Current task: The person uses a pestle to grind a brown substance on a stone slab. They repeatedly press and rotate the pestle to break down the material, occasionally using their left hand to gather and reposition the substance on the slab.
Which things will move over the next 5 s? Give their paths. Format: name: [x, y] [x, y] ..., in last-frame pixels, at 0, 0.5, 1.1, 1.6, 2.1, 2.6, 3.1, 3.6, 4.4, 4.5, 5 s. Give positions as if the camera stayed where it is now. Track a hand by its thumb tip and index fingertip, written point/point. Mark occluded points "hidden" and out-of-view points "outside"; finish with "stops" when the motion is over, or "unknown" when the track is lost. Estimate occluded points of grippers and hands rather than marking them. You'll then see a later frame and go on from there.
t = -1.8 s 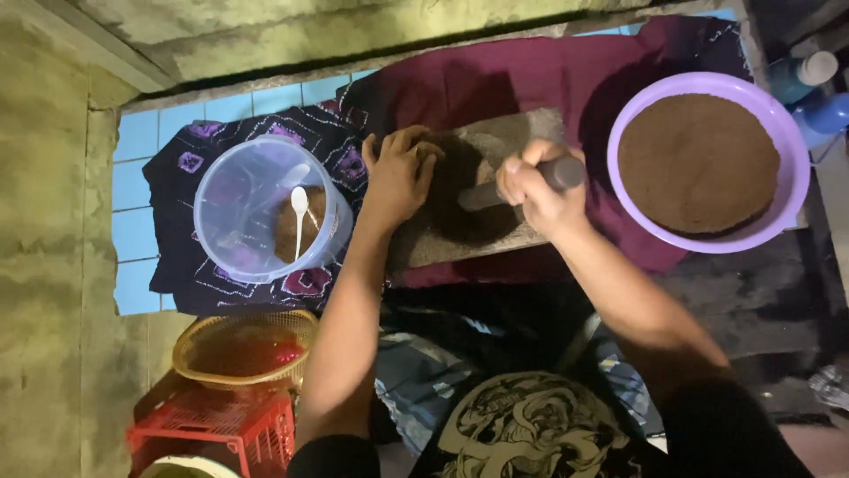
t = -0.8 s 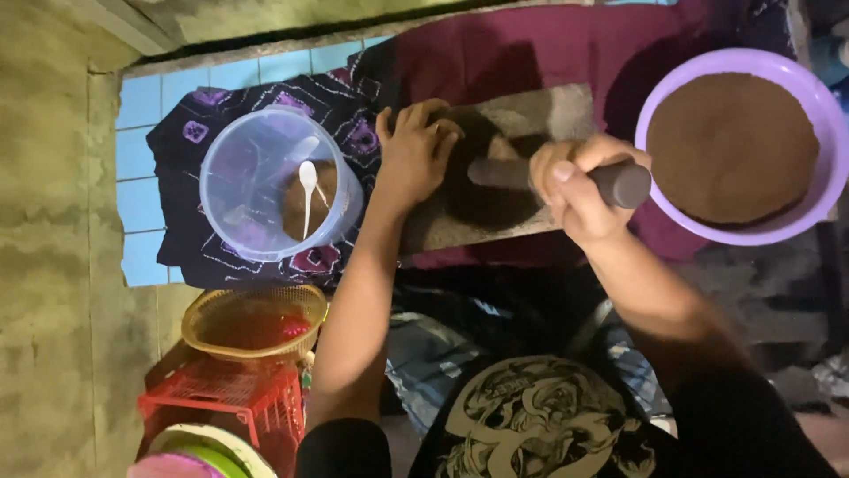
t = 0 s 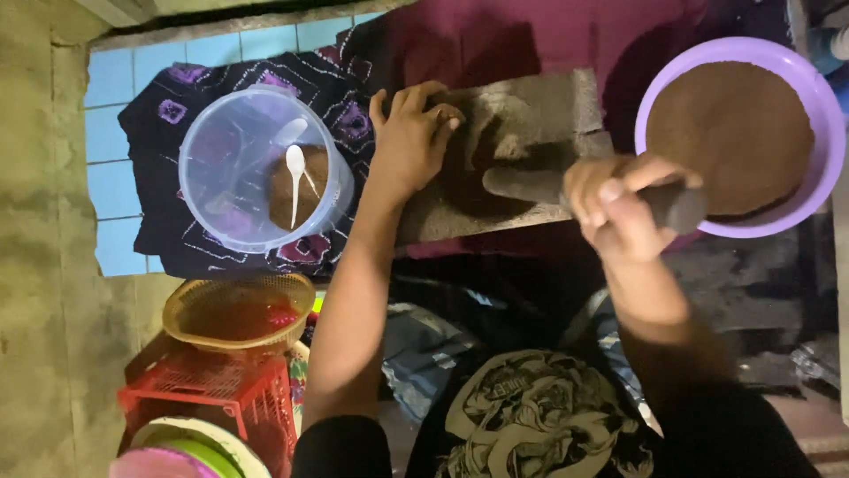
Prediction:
dark cylindrical pestle: [590, 194] [528, 192] [561, 190] [559, 188] [570, 173] [547, 162] [557, 156] [561, 182] [561, 189] [550, 177] [575, 203]
right hand: [590, 180]/[611, 200] [512, 185]/[536, 202] [562, 182]/[580, 199] [558, 181]/[576, 196] [568, 154]/[586, 171] [547, 135]/[570, 154] [555, 129]/[578, 147] [559, 176]/[580, 188] [551, 165]/[573, 182] [540, 162]/[563, 180] [571, 196]/[583, 204]

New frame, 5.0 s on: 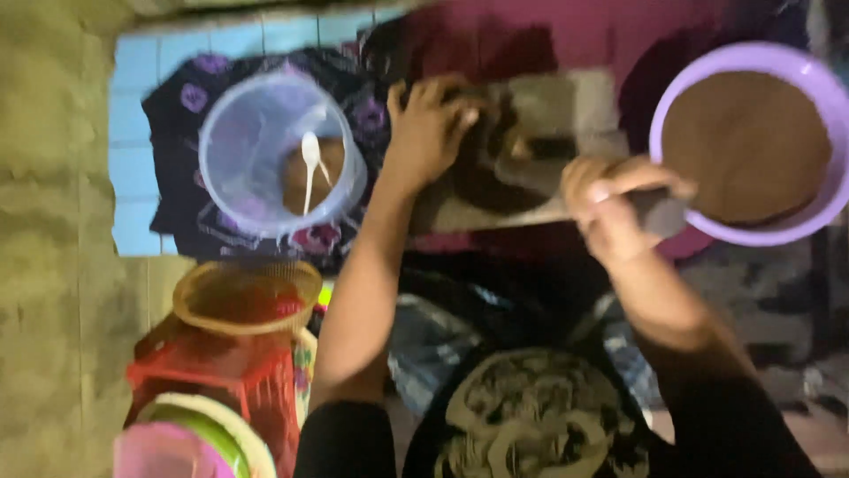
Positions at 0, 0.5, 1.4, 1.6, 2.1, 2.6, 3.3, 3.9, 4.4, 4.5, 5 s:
dark cylindrical pestle: [592, 194] [594, 171] [575, 164] [581, 167] [579, 173] [578, 174] [621, 179] [537, 153] [576, 148] [576, 150] [573, 140]
left hand: [477, 114]/[485, 107] [478, 115]/[487, 109] [479, 125]/[486, 113] [490, 135]/[498, 123] [466, 141]/[475, 134] [482, 144]/[483, 147] [468, 114]/[460, 117] [471, 113]/[467, 110] [468, 114]/[463, 109] [467, 116]/[465, 114] [461, 116]/[460, 122]
right hand: [588, 187]/[600, 195] [599, 155]/[617, 170] [558, 132]/[585, 159] [569, 141]/[587, 170] [562, 147]/[581, 177] [563, 149]/[582, 180] [620, 155]/[636, 176] [518, 130]/[540, 150] [565, 119]/[583, 131] [566, 119]/[587, 131] [566, 114]/[587, 120]

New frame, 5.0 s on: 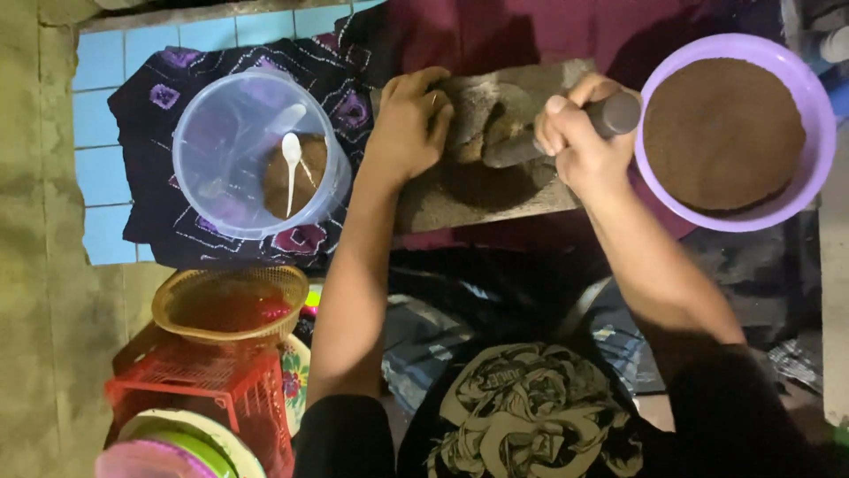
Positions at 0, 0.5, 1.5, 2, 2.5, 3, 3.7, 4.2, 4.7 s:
dark cylindrical pestle: [560, 135] [572, 130] [547, 135] [559, 125] [586, 150] [605, 149] [564, 155] [579, 146] [563, 147]
left hand: [445, 113]/[444, 119] [439, 114]/[430, 131] [443, 110]/[445, 117] [455, 115]/[445, 116] [460, 132]/[447, 125] [451, 145]/[429, 166] [433, 149]/[430, 150] [456, 164]/[475, 136] [472, 181]/[471, 163]
right hand: [552, 110]/[574, 115] [556, 94]/[583, 105] [529, 103]/[552, 116] [553, 78]/[575, 101] [623, 119]/[622, 136] [645, 124]/[652, 122] [610, 181]/[637, 139] [630, 162]/[657, 157] [603, 160]/[628, 137]

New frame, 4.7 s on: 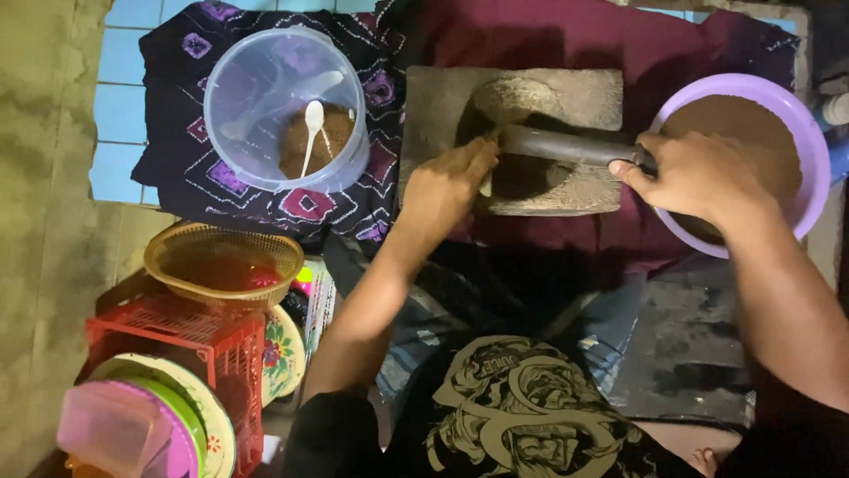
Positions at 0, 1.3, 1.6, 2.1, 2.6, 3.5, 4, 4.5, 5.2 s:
dark cylindrical pestle: [577, 149] [582, 135] [587, 134] stops
left hand: [488, 165]/[491, 147] [463, 179]/[492, 156] [501, 174]/[536, 157] [491, 161]/[500, 153] [498, 173]/[538, 163] [482, 152]/[488, 146] [474, 140]/[468, 154] [489, 179]/[512, 168] [479, 104]/[482, 117]
right hand: [613, 164]/[638, 149] [626, 145]/[643, 182] [628, 144]/[650, 184] [630, 146]/[653, 187] [628, 147]/[650, 185] [629, 146]/[650, 184] [629, 148]/[654, 184] [627, 149]/[653, 183] [628, 149]/[663, 184]

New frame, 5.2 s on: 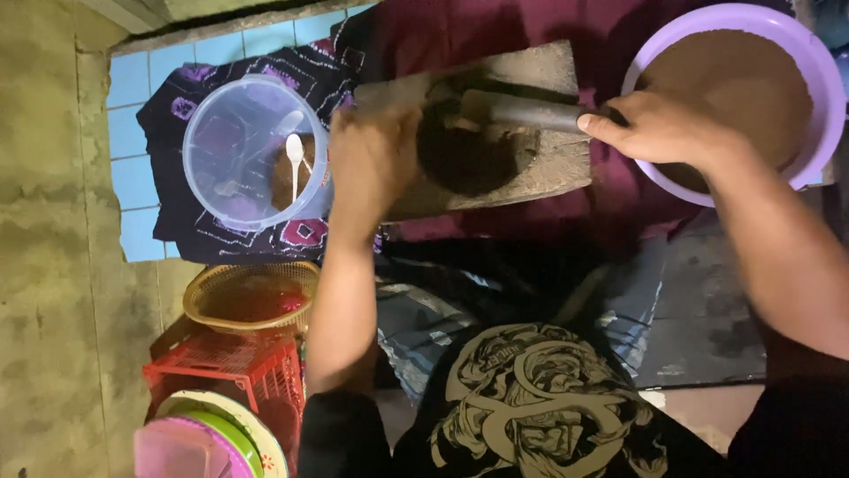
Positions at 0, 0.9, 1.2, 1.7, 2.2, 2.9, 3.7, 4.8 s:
left hand: [412, 111]/[421, 122] [434, 139]/[445, 133] [428, 135]/[430, 139] [431, 148]/[442, 146] [437, 147]/[450, 141] [424, 127]/[444, 112] [407, 124]/[440, 109] [441, 140]/[445, 151]

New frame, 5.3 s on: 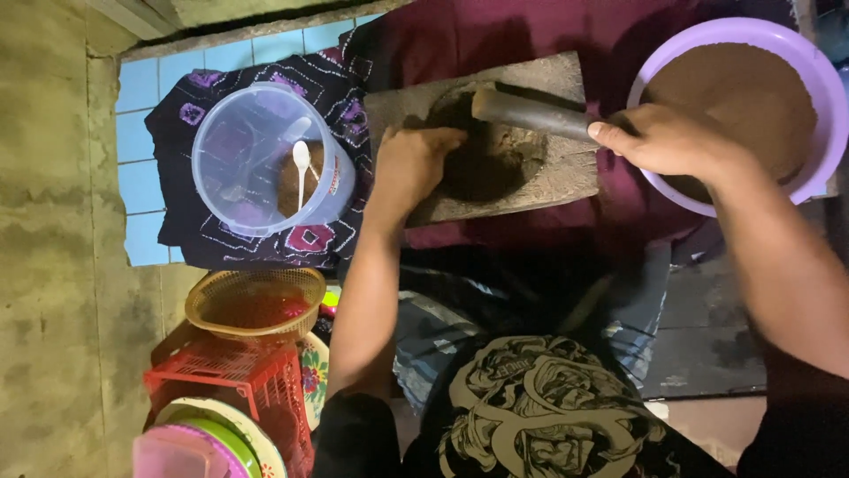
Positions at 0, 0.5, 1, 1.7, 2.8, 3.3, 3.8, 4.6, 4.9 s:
dark cylindrical pestle: [549, 118] [549, 119] [548, 119] [548, 120] [547, 123] [548, 148] [506, 90] [541, 153] [528, 172]
left hand: [439, 142]/[462, 133] [426, 154]/[433, 151] [426, 178]/[454, 167] [443, 150]/[445, 172] [429, 135]/[434, 134] [435, 123]/[426, 127] [430, 128]/[423, 131] [435, 134]/[422, 137] [436, 136]/[423, 138]
right hand: [590, 124]/[631, 160] [590, 126]/[633, 159] [589, 126]/[634, 160] [591, 127]/[633, 160] [587, 129]/[629, 161] [609, 161]/[612, 130] [511, 33]/[505, 21] [539, 145]/[566, 156] [529, 162]/[560, 177]

